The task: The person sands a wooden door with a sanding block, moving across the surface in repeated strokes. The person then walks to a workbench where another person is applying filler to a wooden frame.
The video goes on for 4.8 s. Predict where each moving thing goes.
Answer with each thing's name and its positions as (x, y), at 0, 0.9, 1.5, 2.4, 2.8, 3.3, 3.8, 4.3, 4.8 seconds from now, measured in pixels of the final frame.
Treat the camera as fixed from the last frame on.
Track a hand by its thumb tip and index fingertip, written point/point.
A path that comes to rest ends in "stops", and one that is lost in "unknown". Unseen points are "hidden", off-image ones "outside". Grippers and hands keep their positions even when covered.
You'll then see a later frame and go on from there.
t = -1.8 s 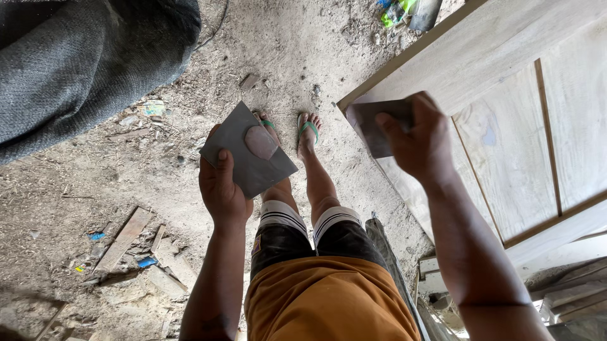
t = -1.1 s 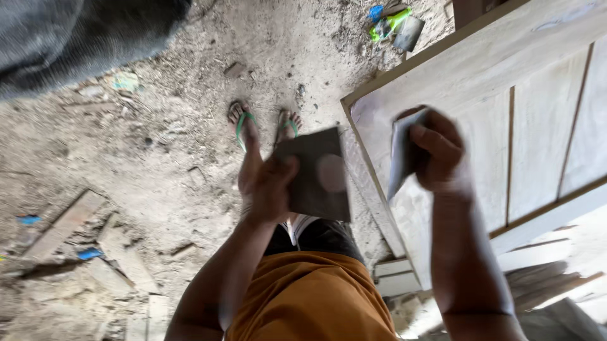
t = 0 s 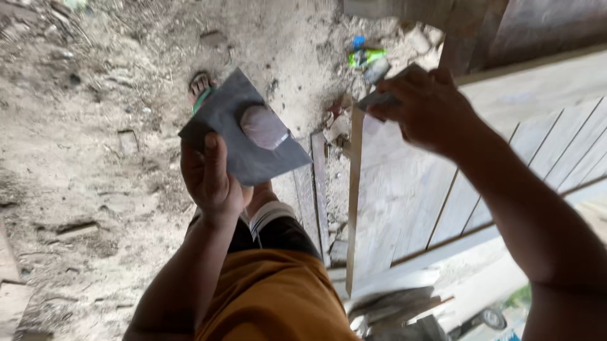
large metal plate with pink filler: (244, 129) (288, 174) (405, 238) outside outside outside outside outside outside
small metal scraper: (389, 90) (357, 143) (408, 233) outside outside outside outside (425, 155) (394, 160)
left hand: (210, 141)/(211, 110) (259, 180)/(260, 141) (414, 234)/(407, 196) outside outside outside outside outside outside
right hand: (403, 112)/(375, 105) (354, 155)/(358, 161) (405, 248)/(414, 241) outside outside outside/(584, 332) outside (427, 166)/(425, 155) (388, 159)/(389, 155)

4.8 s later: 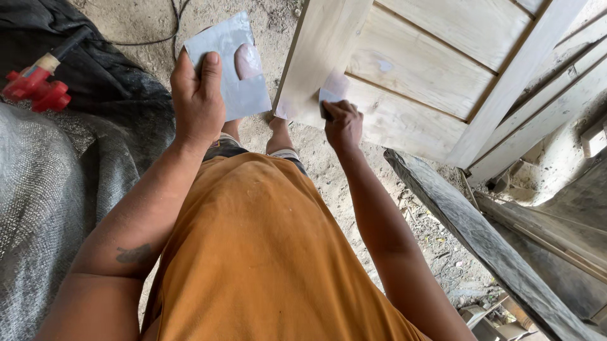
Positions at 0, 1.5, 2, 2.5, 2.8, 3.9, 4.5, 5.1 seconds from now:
large metal plate with pink filler: (229, 68) (320, 103) (383, 117) (467, 128) (472, 106) (462, 143) (434, 158) (435, 157)
small metal scraper: (330, 101) (387, 139) (410, 191) (433, 182) (477, 153) (436, 176) (467, 135) (472, 168)
left hand: (211, 54)/(219, 52) (302, 94)/(310, 91) (372, 105)/(377, 89) (463, 120)/(465, 108) (473, 103)/(464, 89) (463, 144)/(454, 129) (435, 161)/(424, 141) (426, 162)/(421, 140)
right hand: (325, 106)/(323, 103) (383, 157)/(394, 132) (403, 180)/(408, 173) (438, 185)/(434, 181) (485, 159)/(475, 152) (439, 179)/(438, 176) (472, 137)/(466, 135) (471, 177)/(475, 165)

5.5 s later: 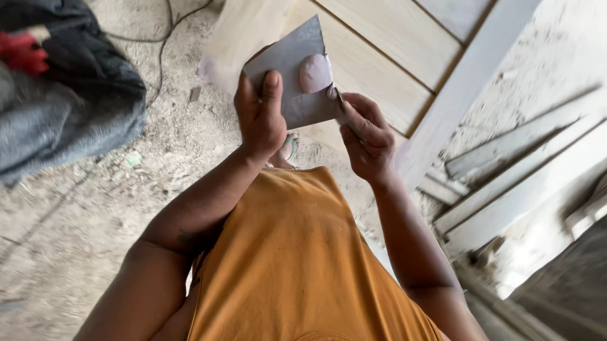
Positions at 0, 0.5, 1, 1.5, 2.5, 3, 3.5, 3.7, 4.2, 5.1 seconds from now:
large metal plate with pink filler: (294, 76) (238, 83) (201, 197) (218, 229) (251, 206) (288, 181) (332, 180) (311, 167) (301, 175) (230, 212)
small metal scraper: (341, 107) (291, 109) (283, 73) (328, 104) (366, 148) (337, 163) (352, 146) (355, 157) (368, 131) (290, 121)
left hand: (270, 76)/(274, 61) (220, 78)/(234, 74) (182, 211)/(183, 203) (205, 243)/(210, 234) (232, 220)/(233, 206) (279, 199)/(280, 184) (307, 182)/(305, 163) (289, 179)/(288, 159) (279, 180)/(282, 163) (212, 224)/(215, 207)
right hand: (344, 125)/(339, 103) (297, 109)/(283, 111) (289, 68)/(282, 75) (331, 101)/(323, 105) (374, 144)/(364, 148) (347, 169)/(335, 165) (349, 138)/(306, 122) (349, 125)/(314, 118) (370, 132)/(368, 124) (295, 119)/(291, 121)

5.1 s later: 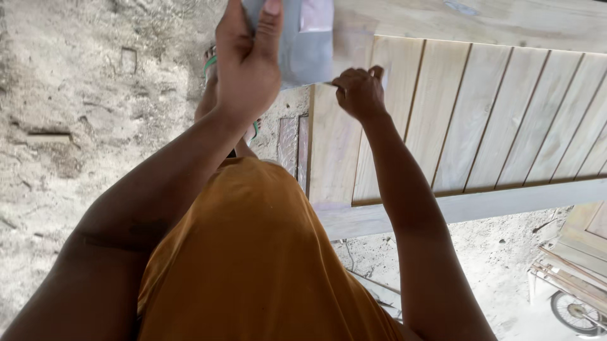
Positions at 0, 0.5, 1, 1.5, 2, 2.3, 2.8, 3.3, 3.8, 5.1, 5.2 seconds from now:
large metal plate with pink filler: (292, 36) (267, 59) (269, 51) (238, 52) (320, 106) (357, 134) (405, 184) (412, 193) (415, 192) (405, 240) (420, 233)
small metal scraper: (336, 84) (334, 130) (348, 149) (329, 79) (329, 182) (326, 218) (363, 236) (317, 240) (347, 221) (449, 272) (363, 238)
left hand: (271, 11)/(283, 12) (244, 29)/(253, 48) (254, 30)/(265, 25) (215, 28)/(231, 21) (312, 79)/(310, 90) (358, 115)/(357, 111) (417, 171)/(419, 166) (424, 182)/(423, 178) (427, 183)/(427, 179) (418, 217)/(428, 221) (434, 204)/(446, 209)
right hand: (341, 88)/(336, 86) (329, 140)/(326, 138) (346, 155)/(344, 151) (333, 85)/(327, 76) (324, 187)/(321, 182) (330, 223)/(325, 218) (361, 244)/(362, 236) (314, 237)/(312, 232) (352, 222)/(346, 224) (412, 230)/(435, 230) (399, 226)/(417, 227)

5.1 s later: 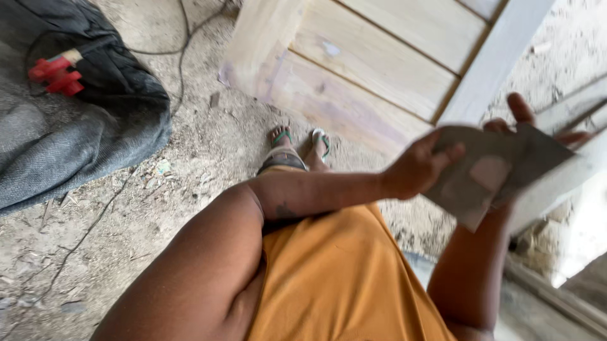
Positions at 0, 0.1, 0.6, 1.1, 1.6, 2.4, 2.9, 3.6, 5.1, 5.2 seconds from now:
large metal plate with pink filler: (471, 173) (475, 160) (486, 136) (518, 99) (462, 137) (436, 141) (449, 129) (521, 134) (409, 125) (380, 114)
small metal scraper: (537, 159) (442, 201) (525, 181) (516, 146) (491, 95) (492, 82) (450, 155) (568, 157) (443, 147) (418, 143)
left hand: (461, 149)/(475, 137) (459, 130)/(476, 118) (483, 118)/(502, 100) (515, 88)/(516, 72) (459, 130)/(449, 117) (433, 132)/(422, 119) (445, 121)/(441, 107) (515, 134)/(507, 112) (401, 119)/(398, 109) (372, 108)/(367, 92)
right hand: (469, 160)/(488, 140) (459, 164)/(473, 147) (515, 184)/(516, 180) (521, 146)/(516, 146) (486, 102)/(483, 104) (504, 80)/(497, 78) (453, 154)/(446, 155) (555, 172)/(564, 156) (444, 144)/(442, 143) (413, 137)/(407, 137)

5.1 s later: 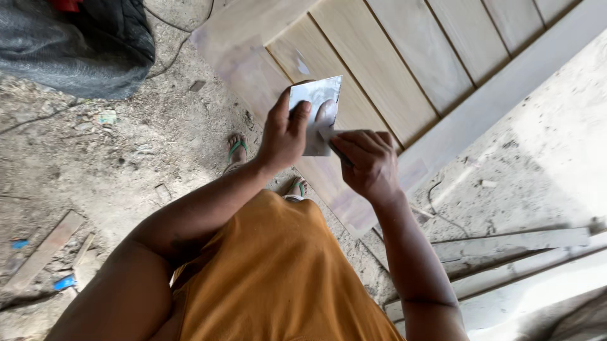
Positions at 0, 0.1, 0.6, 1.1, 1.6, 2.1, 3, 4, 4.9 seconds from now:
large metal plate with pink filler: (314, 115) (289, 86) (110, 75) (132, 111) (148, 110) (143, 117) (136, 124) (274, 89) outside
small metal scraper: (334, 145) (316, 135) (292, 34) (297, 50) (326, 73) (299, 28) (276, 43) (354, 93) outside
left hand: (307, 102)/(310, 95) (281, 74)/(286, 61) (89, 74)/(92, 71) (114, 115)/(114, 113) (128, 111)/(132, 108) (126, 118)/(129, 116) (118, 126)/(122, 120) (254, 89)/(258, 87) outside
right hand: (337, 143)/(333, 139) (314, 128)/(308, 123) (289, 33)/(285, 39) (304, 56)/(295, 57) (331, 73)/(315, 81) (305, 34)/(297, 36) (285, 39)/(274, 41) (355, 107)/(357, 82) outside

